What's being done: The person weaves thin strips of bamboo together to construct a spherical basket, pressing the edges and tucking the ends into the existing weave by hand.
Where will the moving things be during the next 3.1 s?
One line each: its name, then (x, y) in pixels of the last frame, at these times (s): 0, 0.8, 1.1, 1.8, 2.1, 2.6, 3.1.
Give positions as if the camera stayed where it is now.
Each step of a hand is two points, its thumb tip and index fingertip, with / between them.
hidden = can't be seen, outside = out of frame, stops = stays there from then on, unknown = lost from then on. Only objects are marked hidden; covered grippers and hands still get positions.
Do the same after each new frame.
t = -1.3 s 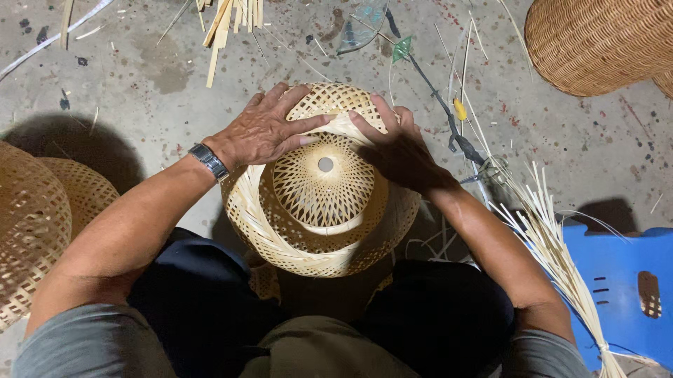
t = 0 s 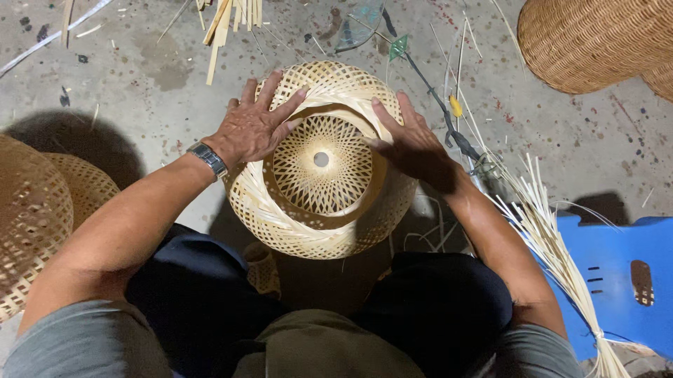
round woven bamboo basket: (322, 161) (320, 152) (317, 137) (346, 104) (349, 102) (368, 62) (382, 41)
left hand: (293, 127)/(303, 93) (290, 99)/(278, 62) (262, 68)/(246, 51) (247, 44)/(280, 72) (248, 44)/(284, 70) (276, 53)/(269, 21) (290, 66)/(268, 2)
right hand: (368, 145)/(376, 103) (397, 117)/(409, 82) (406, 129)/(421, 106) (457, 77)/(426, 94) (458, 81)/(430, 90) (511, 82)/(474, 63) (525, 83)/(480, 64)

